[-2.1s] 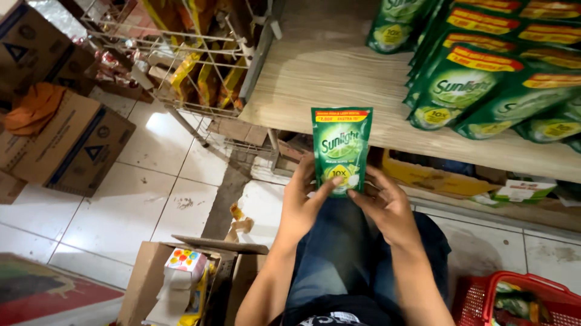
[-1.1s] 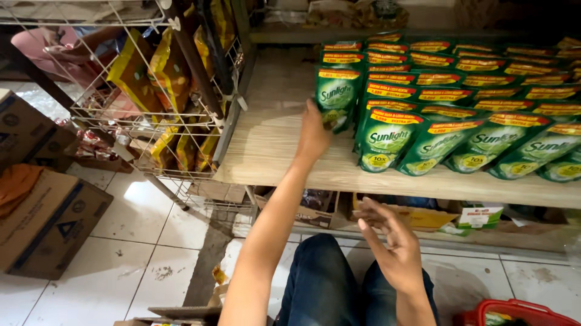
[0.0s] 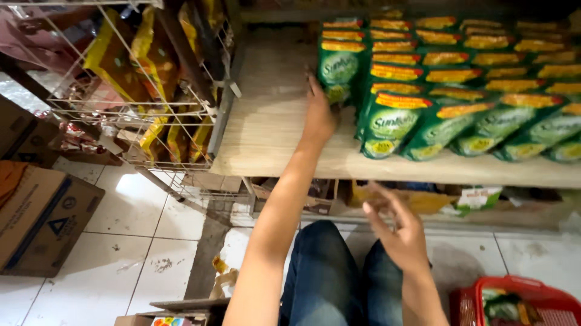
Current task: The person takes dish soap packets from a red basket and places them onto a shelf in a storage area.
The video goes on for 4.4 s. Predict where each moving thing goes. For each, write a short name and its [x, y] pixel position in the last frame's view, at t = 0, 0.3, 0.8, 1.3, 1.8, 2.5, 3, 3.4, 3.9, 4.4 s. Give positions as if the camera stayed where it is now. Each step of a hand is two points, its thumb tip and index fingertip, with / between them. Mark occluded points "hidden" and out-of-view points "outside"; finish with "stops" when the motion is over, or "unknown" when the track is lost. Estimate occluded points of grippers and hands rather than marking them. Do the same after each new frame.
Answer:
green Sunlight dish soap pouch: [340, 72] [364, 73] hidden hidden hidden hidden hidden hidden hidden hidden
green Sunlight dish soap pouch: hidden hidden outside outside outside outside outside outside outside [540, 287]
green Sunlight dish soap pouch: hidden outside outside outside outside outside outside outside [475, 313] [470, 268]
red plastic basket: [516, 305] [516, 305] [516, 305] [516, 305] outside outside stops
left hand: [341, 103]/[305, 65] [383, 176]/[370, 137] [452, 304]/[472, 279] outside outside outside outside outside [466, 306]/[464, 304] [465, 256]/[463, 260]
right hand: [367, 210]/[372, 185] [409, 201]/[436, 172] outside outside outside outside outside outside outside [542, 288]/[543, 276]

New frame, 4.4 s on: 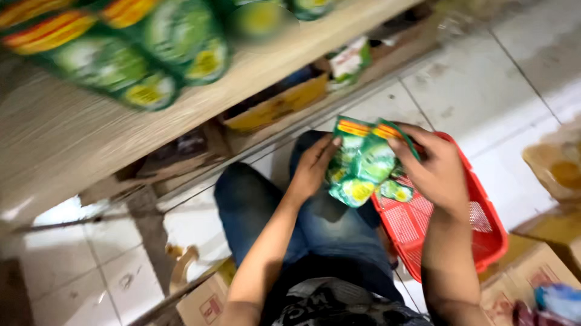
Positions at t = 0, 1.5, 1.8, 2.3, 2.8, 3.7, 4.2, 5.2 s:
green Sunlight dish soap pouch: [377, 158] [189, 199] [192, 200] [137, 215] [155, 213] [212, 193] [233, 180] [235, 192]
green Sunlight dish soap pouch: [348, 149] [218, 241] [211, 255] [170, 252] [171, 278] [234, 244] [252, 232] [228, 239]
left hand: [336, 144]/[340, 145] [205, 196]/[219, 182] [203, 194]/[220, 195] [153, 219]/[172, 209] [174, 215]/[188, 212] [240, 211]/[246, 194] [245, 207]/[246, 195] [227, 208]/[247, 190]
right hand: [394, 142]/[394, 129] [252, 225]/[241, 217] [252, 223]/[240, 219] [280, 180]/[279, 176] [238, 226]/[225, 216] [250, 202]/[246, 195] [248, 215]/[245, 209] [268, 195]/[268, 189]

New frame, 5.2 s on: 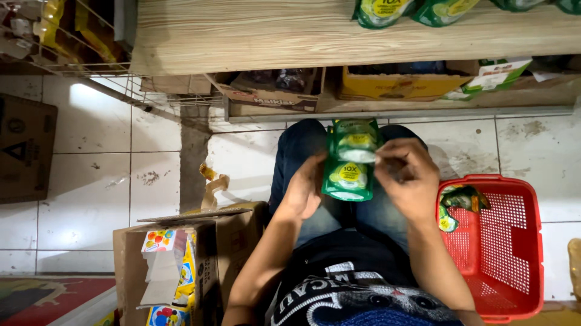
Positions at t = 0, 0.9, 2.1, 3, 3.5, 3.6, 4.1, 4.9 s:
green Sunlight dish soap pouch: [355, 142] [299, 117] outside outside outside outside hidden hidden
green Sunlight dish soap pouch: [348, 179] [312, 168] [238, 105] [342, 65] [338, 65] [337, 65] [354, 50] outside
left hand: [321, 154]/[340, 148] [303, 150]/[282, 113] [219, 111]/[222, 95] outside outside outside [282, 6]/outside outside
right hand: [376, 161]/[382, 156] [327, 125]/[325, 122] [276, 95]/[278, 65] [358, 76]/[357, 72] [354, 76]/[353, 70] [352, 77]/[353, 68] [369, 64]/[369, 58] [331, 83]/[327, 67]

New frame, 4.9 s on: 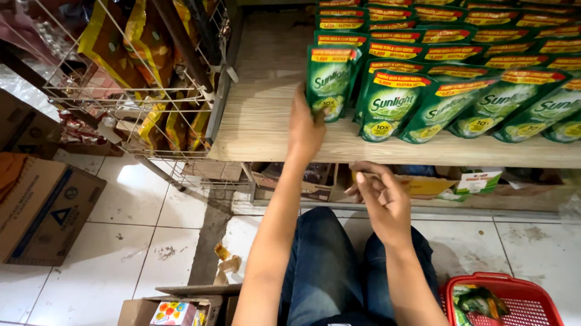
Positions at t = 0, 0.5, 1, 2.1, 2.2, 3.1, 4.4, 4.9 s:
green Sunlight dish soap pouch: [330, 83] [338, 75] [338, 77] [350, 186] [351, 183] [332, 90] [339, 74] [343, 77]
left hand: [324, 110]/[307, 80] [336, 119]/[309, 70] [334, 109]/[308, 73] [324, 179]/[320, 182] [323, 176]/[320, 180] [313, 105]/[309, 89] [330, 101]/[311, 75] [336, 109]/[311, 77]
right hand: [360, 177]/[357, 166] [363, 180]/[357, 172] [366, 181]/[359, 173] [392, 182]/[390, 178] [394, 178]/[392, 175] [326, 145]/[333, 122] [330, 140]/[333, 115] [334, 148]/[335, 119]

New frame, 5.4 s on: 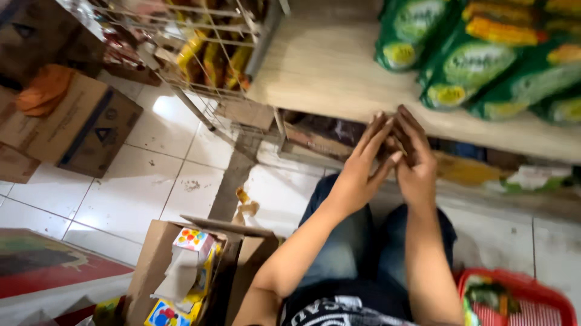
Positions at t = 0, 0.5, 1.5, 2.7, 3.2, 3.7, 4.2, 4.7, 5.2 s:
green Sunlight dish soap pouch: hidden hidden outside outside outside [497, 251] [455, 243] [432, 223] [354, 159]
green Sunlight dish soap pouch: hidden hidden [489, 317] [481, 298] [461, 252] [436, 223] [400, 217] [357, 195] [316, 168]
left hand: [396, 157]/[389, 118] [499, 285]/[511, 262] [479, 315]/[503, 300] [487, 283]/[476, 289] [454, 231]/[465, 236] [446, 245]/[441, 213] [412, 229]/[410, 206] [364, 199]/[365, 189] [343, 175]/[338, 161]
right hand: [394, 143]/[400, 116] [503, 305]/[510, 299] [479, 325]/[482, 321] outside outside [477, 259]/[507, 240] [491, 239]/[478, 226] [461, 207]/[446, 208] [374, 165]/[371, 163]

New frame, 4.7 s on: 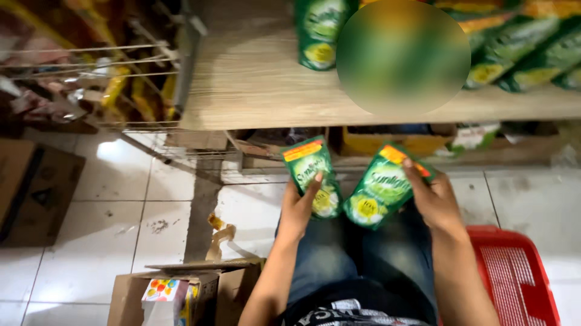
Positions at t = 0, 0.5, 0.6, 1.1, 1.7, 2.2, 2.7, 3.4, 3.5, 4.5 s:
green Sunlight dish soap pouch: [385, 186] [296, 142] [298, 126] [303, 56] [313, 37] [311, 39] [312, 6] stops
green Sunlight dish soap pouch: [313, 177] [262, 161] [257, 142] [257, 92] [285, 96] [277, 95] [308, 67] [312, 50] [313, 54] [316, 49]
left hand: [320, 179]/[319, 170] [290, 161]/[283, 148] [283, 141]/[274, 128] [264, 85]/[259, 80] [287, 83]/[291, 74] [276, 83]/[284, 78] [310, 67]/[293, 45] [318, 79]/[276, 37] [319, 82]/[278, 38] [322, 93]/[269, 43]
right hand: [408, 165]/[396, 169] [319, 144]/[317, 143] [322, 132]/[319, 131] [325, 71]/[330, 69] [317, 122]/[308, 80] [326, 114]/[312, 84] [337, 85]/[334, 76] [325, 114]/[324, 78] [328, 114]/[328, 76] [330, 118]/[333, 96]

